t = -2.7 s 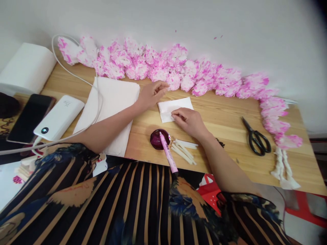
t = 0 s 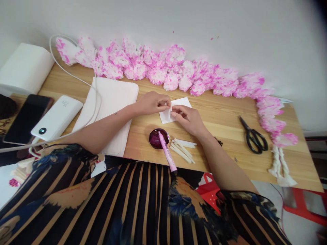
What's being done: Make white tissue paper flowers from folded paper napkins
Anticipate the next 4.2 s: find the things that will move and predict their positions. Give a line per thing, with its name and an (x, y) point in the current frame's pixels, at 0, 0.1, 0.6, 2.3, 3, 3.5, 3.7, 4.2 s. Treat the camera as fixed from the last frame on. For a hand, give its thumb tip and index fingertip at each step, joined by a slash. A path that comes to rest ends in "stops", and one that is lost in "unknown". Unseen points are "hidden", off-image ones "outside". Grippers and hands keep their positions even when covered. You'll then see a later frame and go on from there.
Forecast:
white folded tissue piece: (174, 109) (173, 109) (173, 110) (185, 99) (186, 98) (188, 105) stops
left hand: (166, 108)/(168, 108) (167, 109)/(168, 109) (171, 108)/(175, 101) (187, 106)/(186, 103) (183, 103)/(181, 105) (177, 110)/(173, 109) (182, 104)/(181, 91) (181, 108)/(185, 102)
right hand: (171, 113)/(169, 112) (171, 114)/(170, 113) (169, 116)/(174, 98) (226, 89)/(227, 75) (196, 106)/(194, 106) (201, 101)/(199, 102) (197, 100)/(197, 102) (197, 105)/(197, 106)

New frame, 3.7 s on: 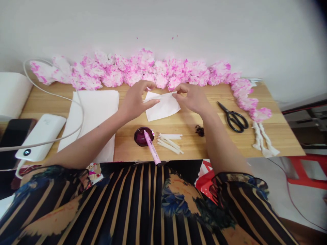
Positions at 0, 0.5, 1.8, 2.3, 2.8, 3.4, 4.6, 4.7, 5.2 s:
white folded tissue piece: (163, 101) (166, 101) (201, 92) (205, 92) (192, 95) (164, 96) (168, 102) stops
white folded tissue piece: (161, 113) (161, 113) (163, 111) (163, 110) (135, 101) (123, 100) (139, 98) (141, 99) (99, 76)
left hand: (158, 100)/(156, 89) (161, 105)/(164, 99) (150, 113)/(156, 118) (155, 108)/(152, 108) (128, 93)/(128, 91) (161, 95)/(162, 93) (140, 106)/(140, 107) (138, 106)/(139, 107) (85, 66)/(77, 65)
right hand: (173, 94)/(173, 96) (174, 99)/(174, 100) (208, 93)/(209, 93) (210, 96)/(215, 90) (196, 100)/(198, 94) (171, 94)/(167, 91) (176, 95)/(183, 101) stops

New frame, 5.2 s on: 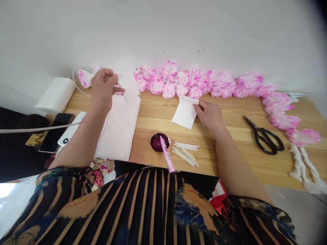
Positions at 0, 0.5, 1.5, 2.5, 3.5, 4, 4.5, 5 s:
white folded tissue piece: (185, 112) (185, 110) (174, 111) (171, 112) (170, 114) (172, 115) (172, 117) (172, 118)
white folded tissue piece: (127, 83) (137, 102) (133, 100) stops
left hand: (119, 75)/(113, 75) (144, 105)/(144, 96) (171, 107)/(171, 104) (159, 118)/(165, 121) (168, 103)/(174, 96) (164, 102)/(168, 94) (167, 106)/(169, 104) (167, 106)/(169, 104)
right hand: (193, 104)/(201, 112) (192, 103)/(193, 108) (181, 111)/(180, 107) (184, 115)/(176, 114) (180, 104)/(182, 102) (180, 102)/(186, 103) (178, 106)/(179, 104) (181, 105)/(181, 104)

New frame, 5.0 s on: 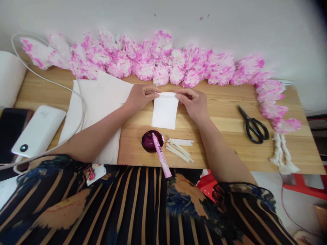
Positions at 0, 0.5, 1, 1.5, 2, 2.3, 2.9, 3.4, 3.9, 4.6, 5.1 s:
left hand: (159, 95)/(161, 93) (157, 96)/(157, 97) (157, 100)/(158, 99) (160, 99)/(160, 99) (160, 100)/(159, 100) (159, 101)/(159, 100) (157, 99)/(157, 99) (156, 98)/(156, 99) stops
right hand: (175, 94)/(175, 93) (175, 95)/(174, 98) (173, 98)/(172, 98) (171, 99)/(172, 99) (172, 99)/(172, 99) (170, 101)/(172, 98) (173, 99)/(172, 100) (174, 98)/(172, 99) (175, 99)/(173, 102) (175, 100)/(174, 105) (177, 101)/(174, 102)

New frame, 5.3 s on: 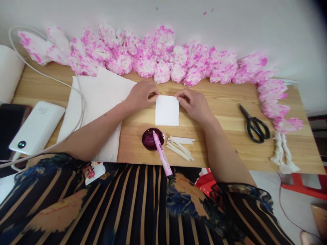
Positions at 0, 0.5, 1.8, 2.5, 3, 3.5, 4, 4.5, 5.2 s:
left hand: (156, 95)/(156, 97) (161, 99)/(160, 96) (159, 97)/(159, 99) (160, 99)/(158, 99) (157, 96)/(156, 101) (157, 96)/(162, 96) (162, 99)/(161, 98) stops

